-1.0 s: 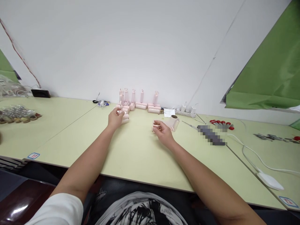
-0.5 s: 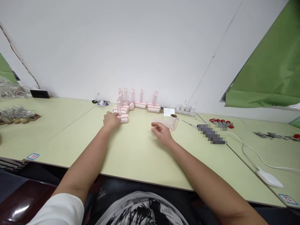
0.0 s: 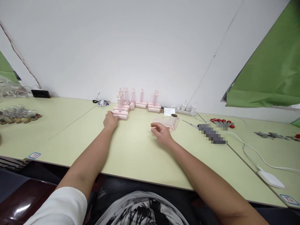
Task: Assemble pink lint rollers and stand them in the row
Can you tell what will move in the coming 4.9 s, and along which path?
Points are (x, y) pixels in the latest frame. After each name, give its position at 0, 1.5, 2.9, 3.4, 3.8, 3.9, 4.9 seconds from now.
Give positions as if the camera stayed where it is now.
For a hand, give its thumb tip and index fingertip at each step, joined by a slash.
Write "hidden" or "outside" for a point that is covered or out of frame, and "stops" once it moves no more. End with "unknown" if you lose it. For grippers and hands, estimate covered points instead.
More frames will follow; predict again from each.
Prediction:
pink lint roller: (120, 115) (130, 113) (129, 111) (129, 111) (129, 111) (129, 111) (126, 110)
left hand: (118, 116)/(113, 113) (132, 118)/(128, 114) (124, 109)/(121, 109) unknown
right hand: (152, 129)/(150, 126) (149, 132)/(147, 130) (148, 133)/(146, 130) (142, 137)/(140, 135) (134, 131)/(133, 126) (130, 127)/(130, 120) (121, 121)/(121, 111)

